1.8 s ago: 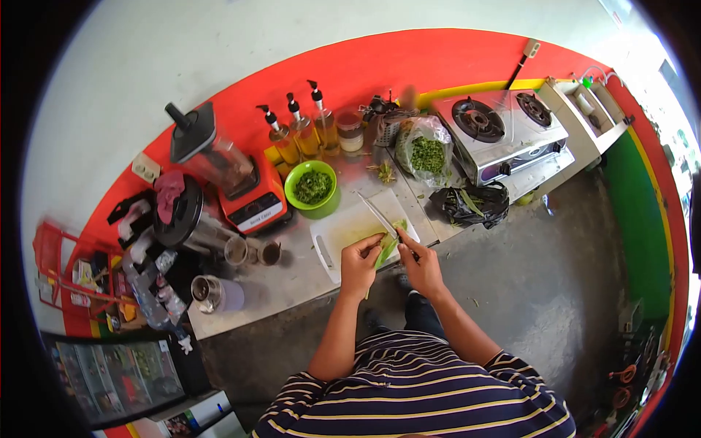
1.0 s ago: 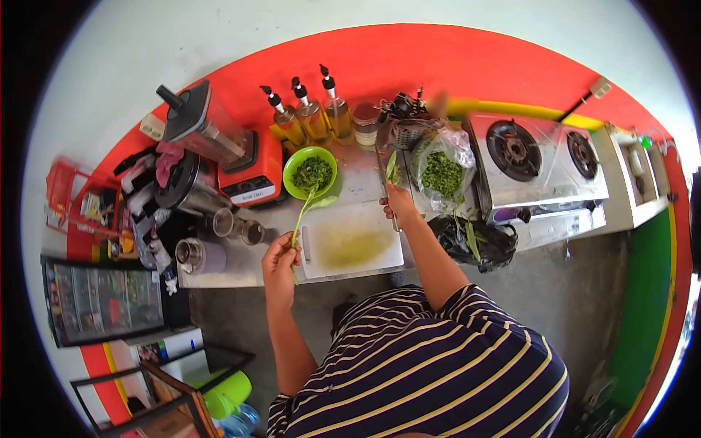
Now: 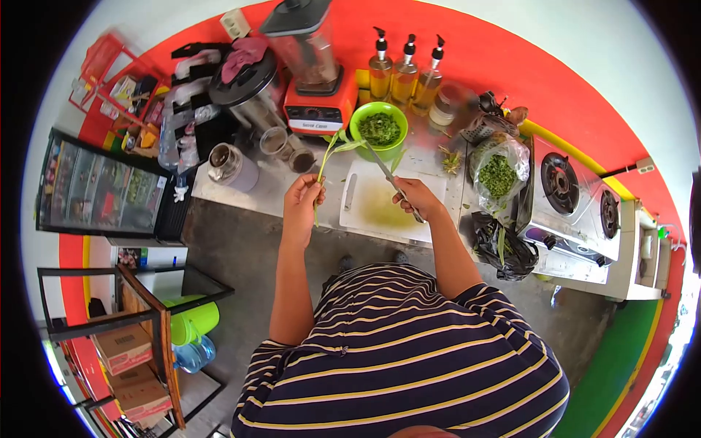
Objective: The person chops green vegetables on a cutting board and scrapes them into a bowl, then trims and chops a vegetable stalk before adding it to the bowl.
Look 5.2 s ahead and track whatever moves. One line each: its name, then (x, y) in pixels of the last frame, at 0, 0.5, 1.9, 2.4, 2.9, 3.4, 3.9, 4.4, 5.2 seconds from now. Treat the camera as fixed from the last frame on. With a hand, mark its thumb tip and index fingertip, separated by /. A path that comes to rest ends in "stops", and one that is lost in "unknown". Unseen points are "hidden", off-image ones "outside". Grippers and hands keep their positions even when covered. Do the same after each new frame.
kitchen knife: (389, 177) (364, 196) (357, 149) (342, 146) (409, 176) (379, 191) (371, 196) (392, 154) (384, 146)
green vegetable stalk: (322, 172) (303, 185) (354, 188) (334, 195) (312, 180) (300, 194) (308, 189) (350, 156) (388, 171)
green vegetable leaves: hidden hidden (359, 173) (338, 178) (425, 144) (386, 171) (376, 181) stops
left hand: (318, 181)/(324, 177) (298, 195)/(304, 192) (362, 167)/(372, 165) (349, 167)/(355, 166) (310, 172)/(317, 167) (296, 194)/(304, 184) (303, 186)/(312, 186) (347, 166)/(350, 160) (383, 177)/(388, 172)
right hand: (396, 175)/(390, 183) (371, 192)/(364, 204) (372, 184)/(374, 149) (362, 177)/(364, 149) (412, 168)/(404, 169) (381, 185)/(374, 189) (375, 193)/(367, 201) (403, 171)/(395, 151) (398, 177)/(388, 159)

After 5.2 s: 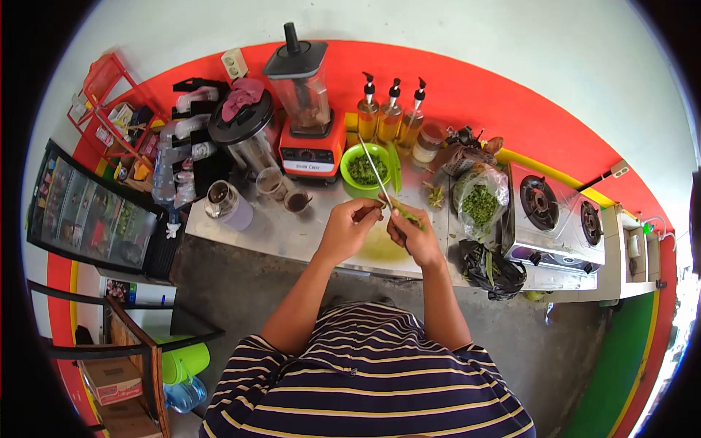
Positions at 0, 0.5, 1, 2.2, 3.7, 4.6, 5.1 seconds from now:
kitchen knife: (379, 181) (411, 181) (375, 224) (398, 246) (400, 248) (402, 238) (419, 236)
green vegetable stalk: (383, 204) (340, 228) (302, 248) (321, 238) (393, 246) (380, 242) (378, 235)
left hand: (378, 210)/(382, 205) (337, 228)/(340, 223) (302, 240)/(309, 235) (314, 233)/(315, 232) (386, 248)/(391, 242) (374, 245)/(379, 238) (383, 237)/(382, 237)
right hand: (393, 208)/(382, 193) (414, 188)/(403, 185) (379, 222)/(368, 227) (391, 256)/(397, 251) (399, 266)/(406, 272) (400, 256)/(406, 260) (415, 250)/(416, 255)

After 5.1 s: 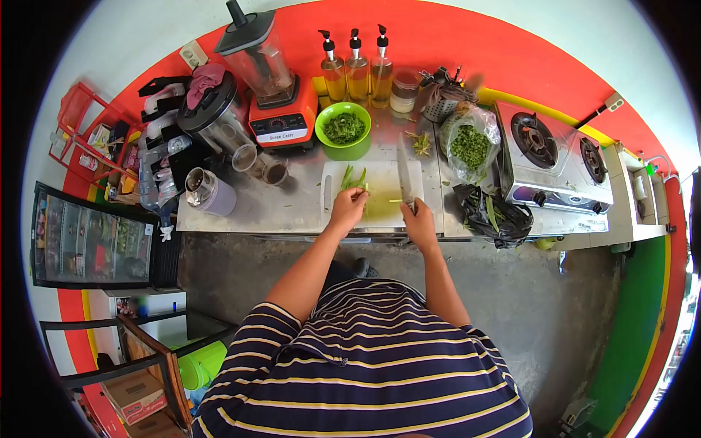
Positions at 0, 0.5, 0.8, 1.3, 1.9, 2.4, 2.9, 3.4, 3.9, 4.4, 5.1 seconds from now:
kitchen knife: (406, 185) (432, 196) (421, 200) (394, 199) (389, 197) (389, 195) (386, 195) (385, 192) (384, 198) (382, 195) (381, 203)
green vegetable stalk: (363, 192) (396, 200) (406, 197) (382, 200) (386, 199) (386, 198) (385, 198) (382, 200) (380, 203) stops
left hand: (367, 192)/(367, 193) (377, 196)/(380, 183) (404, 203)/(411, 197) (380, 201)/(385, 198) (382, 200)/(387, 198) (381, 200)/(385, 198) (379, 197)/(384, 197) (379, 198)/(379, 194) (379, 200)/(369, 198) (371, 199)/(369, 199) (369, 202)/(331, 166)
right hand: (404, 201)/(407, 206) (433, 218)/(436, 219) (427, 225)/(430, 233) (401, 219)/(408, 221) (392, 217)/(402, 219) (391, 216)/(400, 216) (388, 218)/(397, 219) (388, 213)/(397, 213) (387, 221)/(395, 222) (385, 220)/(393, 219) (387, 226)/(392, 225)

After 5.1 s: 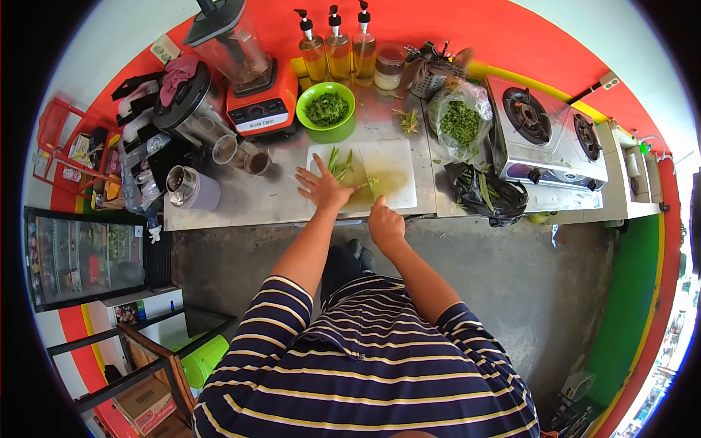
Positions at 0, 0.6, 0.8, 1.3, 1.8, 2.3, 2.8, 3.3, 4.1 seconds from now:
right hand: (377, 209)/(382, 207) (375, 203)/(382, 200) (373, 206)/(381, 203) (374, 202)/(378, 199) (372, 212)/(376, 209) (367, 210)/(373, 208) (366, 204)/(374, 199) (366, 213)/(372, 209) (363, 215)/(369, 207)

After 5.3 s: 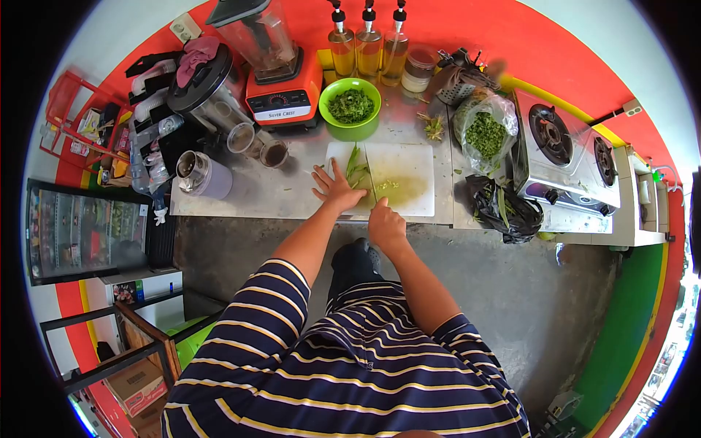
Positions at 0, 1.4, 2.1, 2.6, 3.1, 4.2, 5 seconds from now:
kitchen knife: (372, 183) (408, 185) (417, 184) (414, 188) (391, 183) (394, 185) (391, 179)
thin green stem piece: hidden (348, 186) (367, 196) (380, 193) (380, 193) (392, 184) (389, 185)
left hand: (367, 191)/(330, 156) (349, 182)/(333, 165) (360, 199)/(361, 194) (368, 197)/(375, 193) (366, 199)/(379, 191) (388, 183)/(391, 181) (385, 185)/(387, 183)
right hand: (377, 214)/(384, 206) (406, 211)/(416, 212) (415, 208)/(421, 213) (416, 212)/(426, 216) (397, 210)/(408, 212) (394, 208)/(403, 212) (391, 208)/(402, 204)

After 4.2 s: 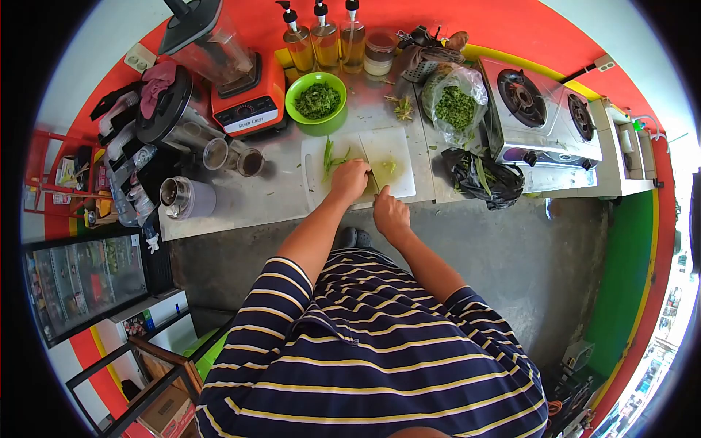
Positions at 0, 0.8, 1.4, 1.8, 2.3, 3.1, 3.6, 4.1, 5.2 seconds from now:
kitchen knife: (371, 172) (368, 167) (365, 166) (364, 164) (363, 161) (359, 166) (360, 171) (359, 168) (357, 176)
thin green stem piece: (369, 171) (367, 172) (363, 172) (360, 176) (360, 179) (358, 178) (354, 179) (354, 179) (349, 183)
left hand: (366, 171)/(368, 169) (362, 173)/(365, 170) (359, 174)/(362, 171) (356, 178)/(358, 174) (356, 181)/(359, 175) (355, 181)/(355, 176) (350, 188)/(355, 179) (349, 188)/(355, 179) (347, 186)/(348, 180)
right hand: (376, 194)/(385, 196) (372, 194)/(383, 189) (369, 195)/(379, 190) (372, 194)/(379, 188) (369, 192)/(381, 187) (363, 196)/(376, 190) (364, 199)/(376, 195) (363, 200)/(375, 197) (360, 206)/(372, 204)

